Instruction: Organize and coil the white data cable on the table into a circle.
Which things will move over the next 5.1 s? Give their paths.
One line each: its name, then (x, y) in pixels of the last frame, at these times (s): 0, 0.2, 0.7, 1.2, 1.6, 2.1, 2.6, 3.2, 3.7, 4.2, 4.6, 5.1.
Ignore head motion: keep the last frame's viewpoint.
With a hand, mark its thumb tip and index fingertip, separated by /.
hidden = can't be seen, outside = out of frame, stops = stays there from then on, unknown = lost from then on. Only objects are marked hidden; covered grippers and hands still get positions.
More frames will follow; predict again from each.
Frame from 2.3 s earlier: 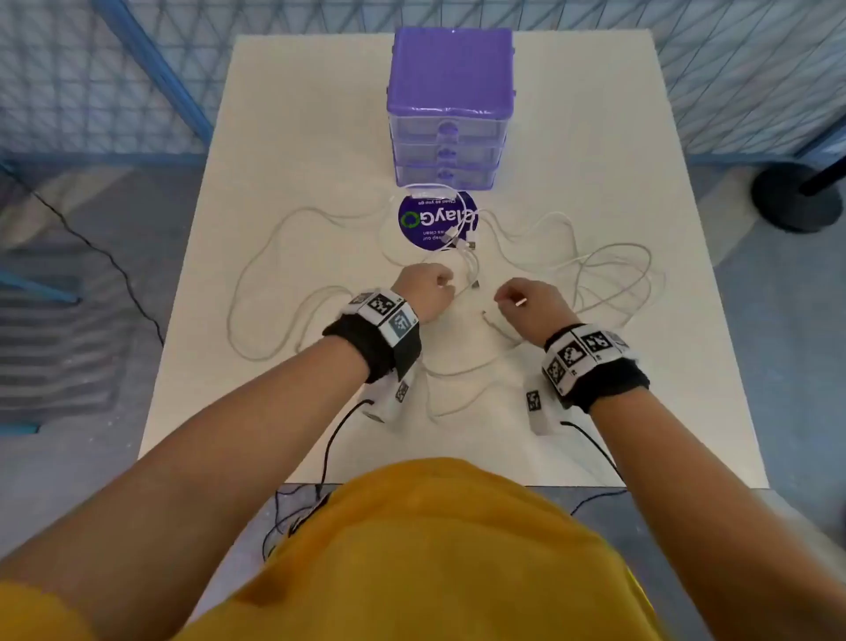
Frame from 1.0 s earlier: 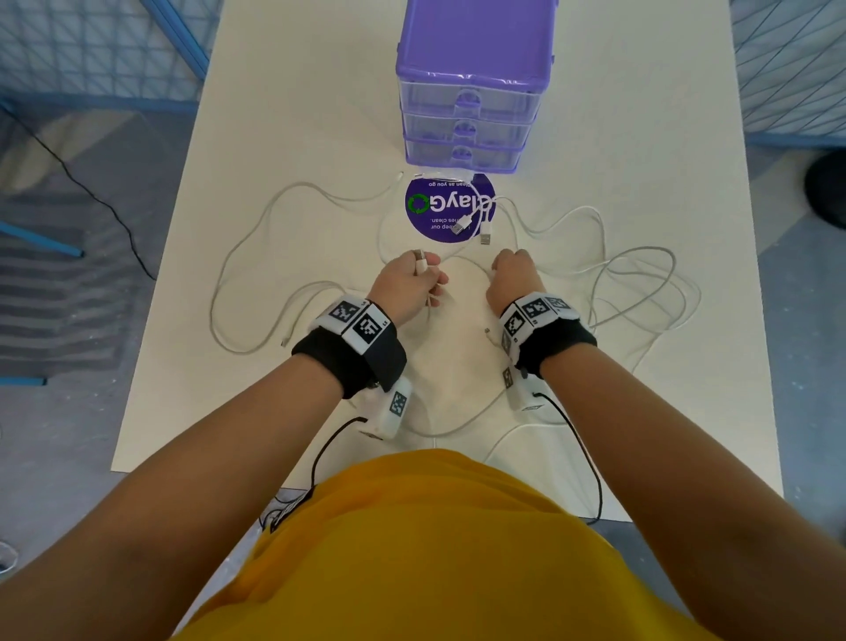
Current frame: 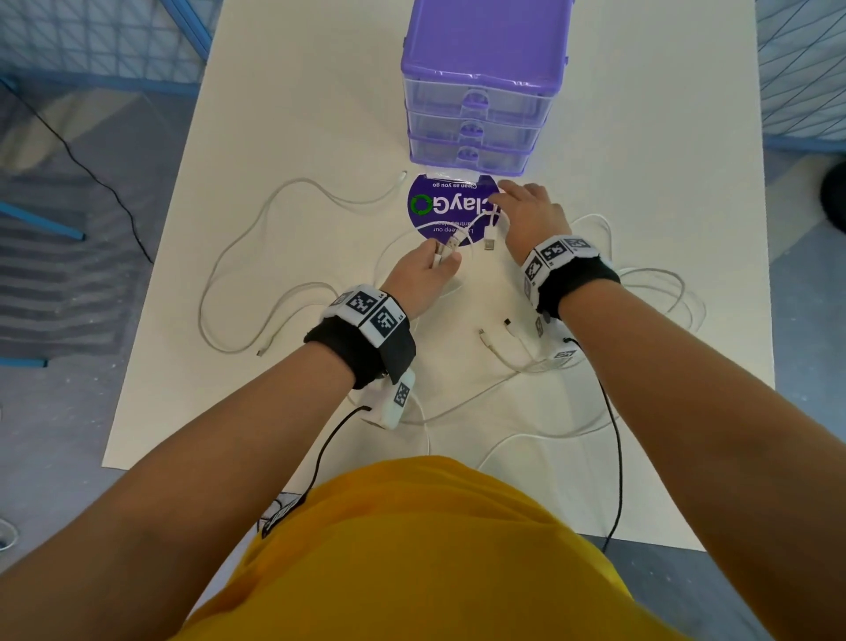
bunch of white data cables: (465, 238) (466, 232) (474, 244) (480, 256) (444, 268) (423, 305) (425, 316) (434, 279) (440, 267) (452, 248) (478, 228) (487, 227)
left hand: (456, 252)/(446, 269) (455, 254)/(446, 267) (456, 256)/(450, 268) (458, 244)/(469, 251) (431, 233)/(445, 237) (414, 235)/(422, 259) (433, 247)/(425, 269) (435, 237)/(446, 245) (431, 217)/(446, 241) (382, 213)/(375, 201) (433, 221)/(440, 219) (462, 229)/(464, 239)
right hand: (510, 221)/(491, 195) (519, 214)/(502, 202) (544, 233)/(533, 228) (548, 212)/(540, 211) (464, 288)/(451, 269) (515, 267)/(489, 233) (543, 252)/(537, 243) (443, 280)/(444, 281) (422, 269)/(420, 287) (450, 249)/(448, 264) (476, 232)/(471, 236) (484, 218)/(470, 229)

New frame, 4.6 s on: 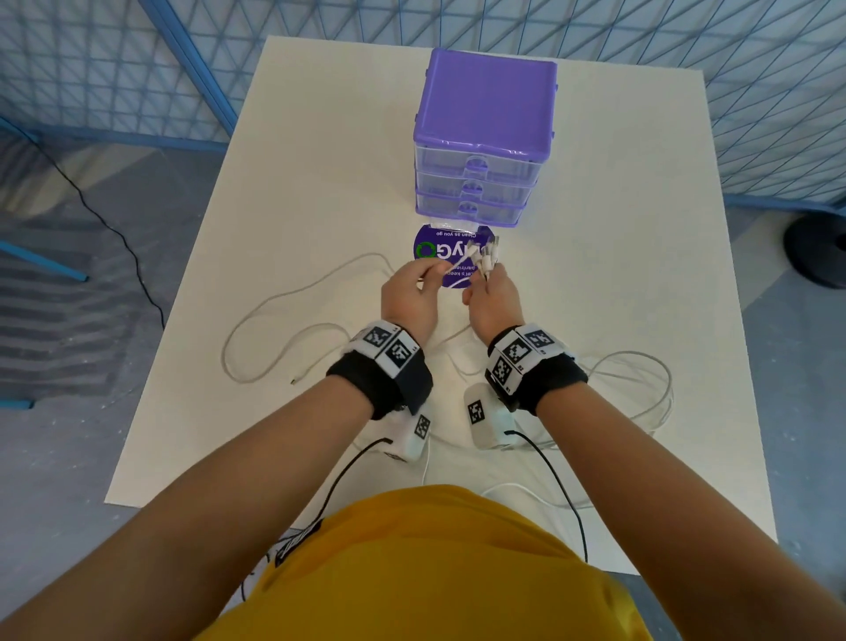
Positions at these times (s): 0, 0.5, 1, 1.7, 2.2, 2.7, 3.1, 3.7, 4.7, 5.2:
bunch of white data cables: (478, 271) (488, 270) (477, 275) (485, 274) (512, 252) (505, 231) (544, 217) (555, 220) (527, 202) (546, 164)
left hand: (439, 265)/(444, 263) (467, 272)/(468, 280) (474, 209)/(487, 248) (404, 252)/(403, 285) (513, 241)/(512, 254) (453, 226)/(441, 197) (559, 227)/(554, 214) (539, 225)/(547, 201) (531, 178)/(492, 211) (493, 66)/(488, 126)
right hand: (477, 275)/(472, 278) (486, 262)/(474, 271) (470, 267)/(460, 267) (541, 265)/(538, 290) (523, 259)/(516, 275) (602, 251)/(596, 278) (555, 222)/(544, 229) (577, 240)/(572, 265) (554, 258)/(594, 179) (561, 280)/(564, 299)

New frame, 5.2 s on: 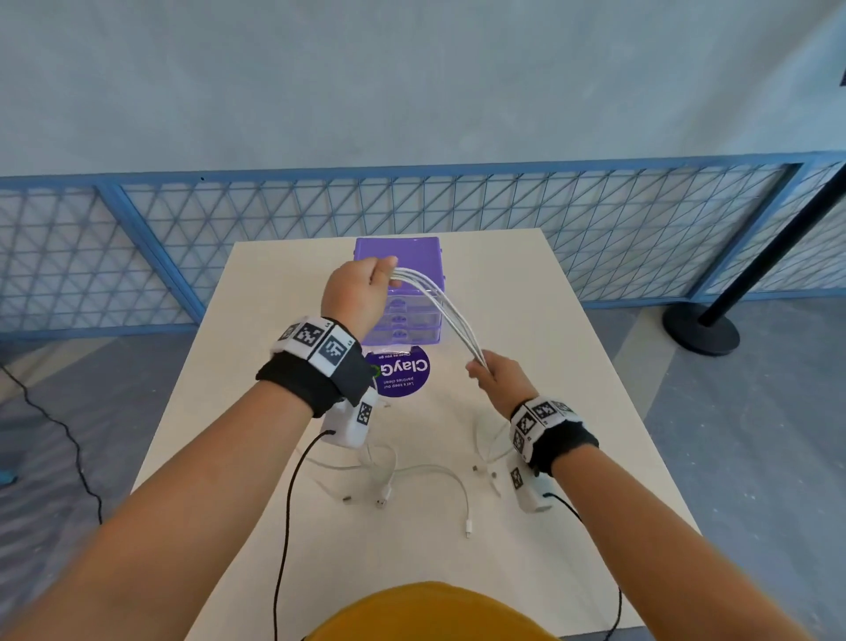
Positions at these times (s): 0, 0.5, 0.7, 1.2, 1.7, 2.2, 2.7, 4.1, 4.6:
bunch of white data cables: (434, 293) (413, 271) (437, 298) (458, 283) (452, 310) (451, 316) (437, 297) (426, 308) (426, 305)
left hand: (386, 248)/(392, 277) (381, 238)/(385, 272) (426, 273)/(413, 307) (415, 299)/(418, 332) (452, 299)/(452, 324) (431, 317)/(435, 342) (407, 332)/(411, 354) (408, 301)/(415, 303) (429, 308)/(418, 306)
right hand: (469, 367)/(475, 380) (484, 380)/(496, 335) (452, 322)/(460, 277) (505, 277)/(497, 289) (451, 312)/(448, 313) (456, 318)/(445, 303) (501, 286)/(487, 281) (442, 305)/(442, 315) (452, 295)/(448, 307)

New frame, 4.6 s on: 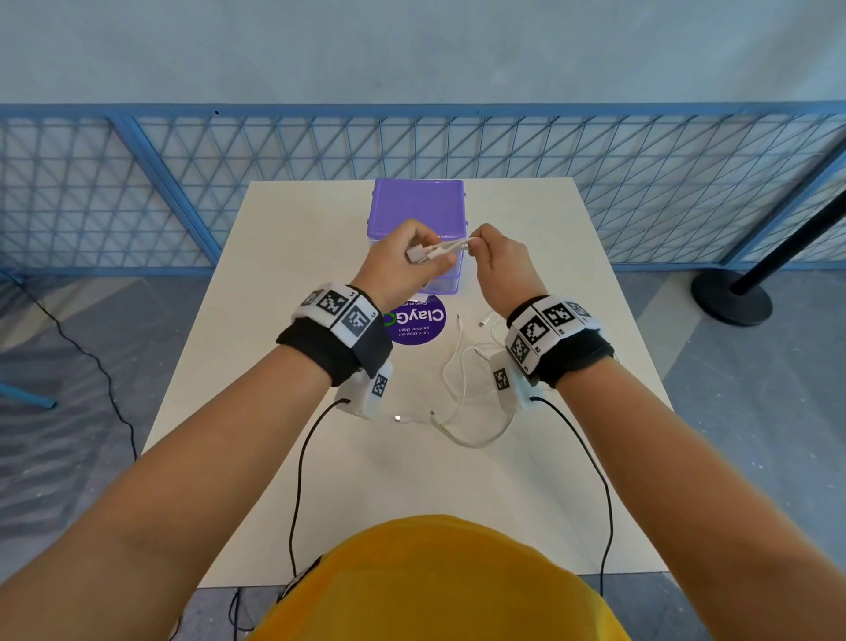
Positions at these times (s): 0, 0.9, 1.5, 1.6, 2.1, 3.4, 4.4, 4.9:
bunch of white data cables: (447, 247) (454, 249) (469, 252) (468, 242) (465, 214) (439, 251) (438, 266) (439, 293)
left hand: (451, 250)/(439, 247) (457, 265)/(458, 223) (465, 246)/(453, 278) (457, 230)/(456, 262) (451, 197)/(460, 226) (417, 213)/(441, 222) (433, 204)/(447, 276) (467, 280)/(468, 300)
right hand: (476, 237)/(470, 250) (473, 250)/(462, 250) (481, 249)/(475, 273) (479, 245)/(473, 266) (486, 225)/(480, 246) (448, 265)/(450, 289) (449, 251)/(454, 237) (452, 254)/(456, 289)

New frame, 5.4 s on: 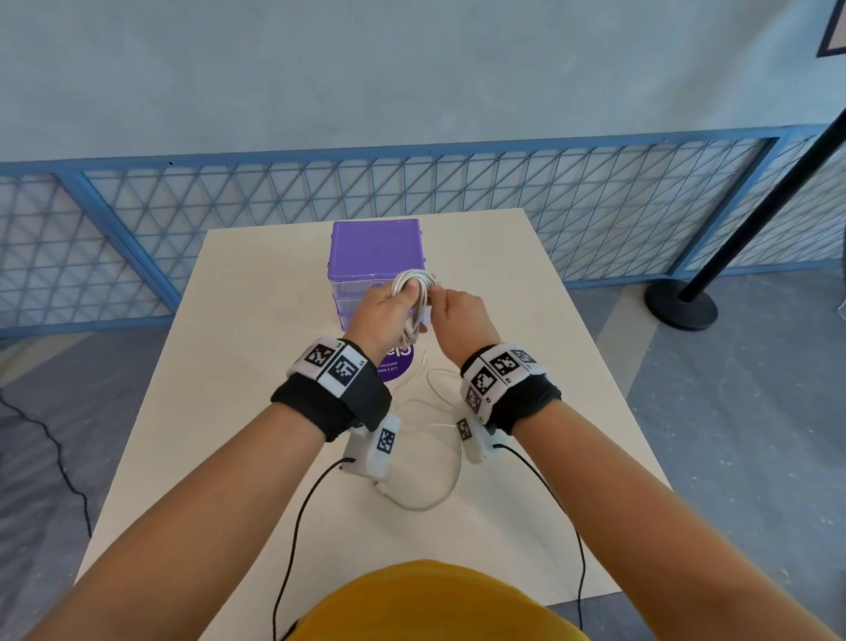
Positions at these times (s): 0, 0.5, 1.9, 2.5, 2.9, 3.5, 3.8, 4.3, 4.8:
bunch of white data cables: (414, 296) (407, 301) (392, 340) (393, 301) (390, 309) (346, 296) (352, 308) (398, 353) (405, 336)
left hand: (411, 279)/(432, 293) (391, 259)/(420, 276) (435, 325)/(429, 331) (390, 281)/(412, 291) (385, 281)/(408, 277) (336, 266)/(342, 261) (368, 290)/(375, 287) (431, 298)/(430, 351) (416, 314)/(437, 322)
right hand: (435, 286)/(432, 316) (417, 289)/(413, 329) (411, 299)/(415, 305) (428, 295)/(421, 333) (412, 296)/(407, 331) (410, 350)/(415, 373) (403, 350)/(408, 354) (417, 323)/(423, 330) (439, 301)/(442, 329)

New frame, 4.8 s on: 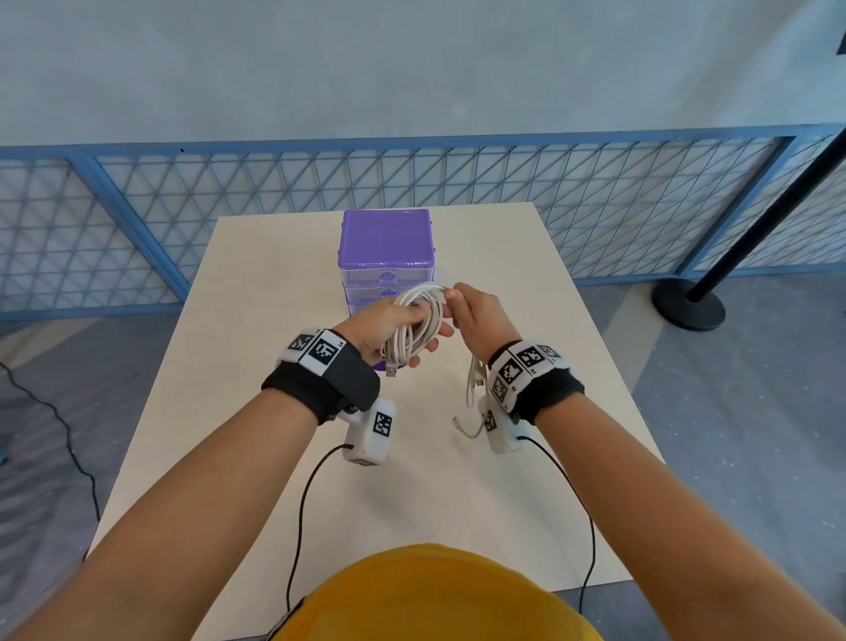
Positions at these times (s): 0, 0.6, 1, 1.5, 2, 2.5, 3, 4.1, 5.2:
bunch of white data cables: (415, 322) (414, 311) (397, 295) (351, 295) (357, 291) (371, 302) (401, 346) (412, 331) (389, 322)
left hand: (426, 301)/(447, 309) (420, 288)/(443, 275) (397, 268)/(406, 261) (348, 266)/(353, 258) (346, 260)/(346, 251) (370, 273)/(370, 259) (420, 287)/(442, 331) (421, 333)/(447, 305) (378, 309)/(388, 310)
right hand: (449, 289)/(452, 317) (429, 301)/(427, 348) (423, 313)/(422, 347) (424, 340)/(425, 354) (430, 310)/(425, 320) (408, 342)/(414, 344) (405, 314)/(418, 314) (429, 292)/(434, 327) (405, 335)/(397, 308)

